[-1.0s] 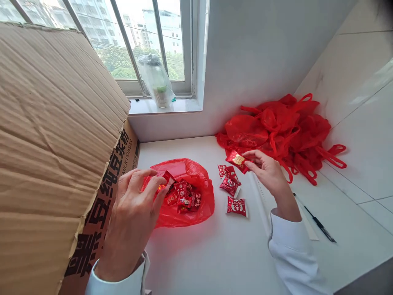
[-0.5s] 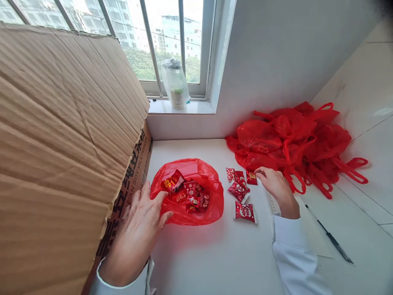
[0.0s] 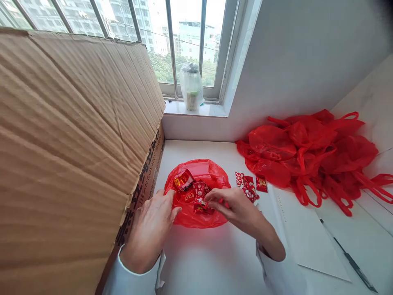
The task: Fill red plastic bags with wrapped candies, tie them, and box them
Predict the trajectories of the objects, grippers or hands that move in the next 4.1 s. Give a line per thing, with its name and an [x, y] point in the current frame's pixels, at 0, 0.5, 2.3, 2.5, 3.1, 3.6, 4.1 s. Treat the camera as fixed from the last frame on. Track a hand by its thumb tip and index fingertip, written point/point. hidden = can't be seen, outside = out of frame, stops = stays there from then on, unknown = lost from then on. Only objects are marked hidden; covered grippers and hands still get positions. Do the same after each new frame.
red plastic bag of candies: [198, 193] [198, 193] [207, 205] [221, 192] [222, 218] [209, 212] [219, 207]
right hand: [214, 199]/[208, 202] [197, 206]/[191, 199] [225, 197]/[223, 203] [262, 161]/[261, 161] [223, 201]/[219, 193] [226, 198]/[227, 202] [216, 175]/[200, 170]

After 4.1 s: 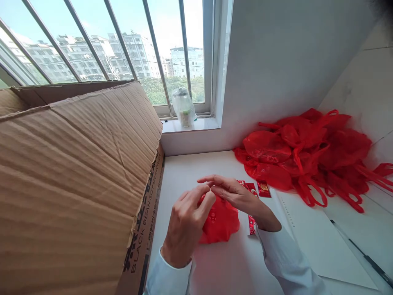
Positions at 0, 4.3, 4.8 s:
right hand: [212, 189]/[197, 185] [374, 178]/[378, 179] [300, 144]/[307, 133]

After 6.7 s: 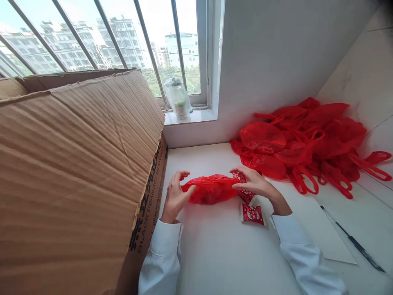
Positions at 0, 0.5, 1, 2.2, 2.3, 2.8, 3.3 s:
red plastic bag of candies: [211, 190] [209, 187] [210, 188] [209, 194] [212, 196] [200, 196] [199, 192]
left hand: [193, 184]/[193, 176] [197, 176]/[198, 178] [196, 179]/[195, 177] [177, 203]/[189, 199] [183, 204]/[197, 195] [181, 208]/[189, 197] [185, 212]/[188, 190]
right hand: [232, 183]/[230, 175] [222, 172]/[221, 174] unknown

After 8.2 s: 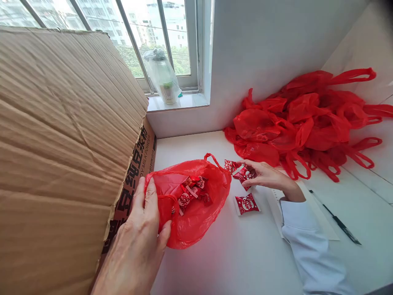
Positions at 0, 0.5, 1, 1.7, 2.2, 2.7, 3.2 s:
red plastic bag of candies: [189, 201] [188, 200] [187, 199] [192, 208] [192, 201] [191, 253] [196, 226]
red and white wrapped candy: [244, 175] [234, 188] stops
right hand: [244, 183]/[235, 164] [253, 175]/[244, 173] [260, 168]/[248, 162] [215, 168]/[213, 149] [237, 140]/[235, 131] [201, 265]/[164, 265] [215, 198]/[216, 200]

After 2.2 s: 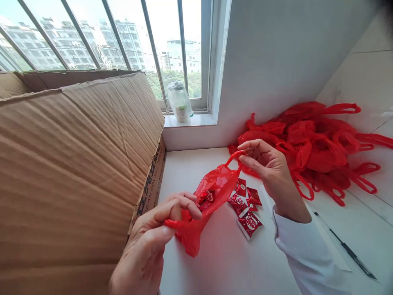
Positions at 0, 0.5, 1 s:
red plastic bag of candies: [206, 203] [204, 246] [207, 227]
left hand: [170, 224]/[180, 239] [225, 222]/[224, 226] [205, 192]/[214, 195]
right hand: [242, 157]/[241, 149] [216, 243]/[193, 237] [224, 203]/[224, 205]

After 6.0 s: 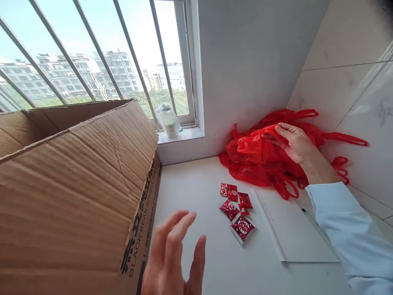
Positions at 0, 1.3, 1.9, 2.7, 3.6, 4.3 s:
red plastic bag of candies: [261, 147] [198, 221] [191, 220] [195, 219] [198, 223] [197, 226]
left hand: [199, 237]/[193, 212] [188, 212]/[196, 202] [183, 209]/[185, 210] [187, 212]/[190, 213] [192, 213]/[194, 213] [197, 213]/[195, 213]
right hand: [274, 128]/[269, 131] [203, 204]/[200, 208] [215, 189]/[218, 193] [204, 203]/[210, 206] [197, 206]/[201, 209] [199, 208]/[196, 210]

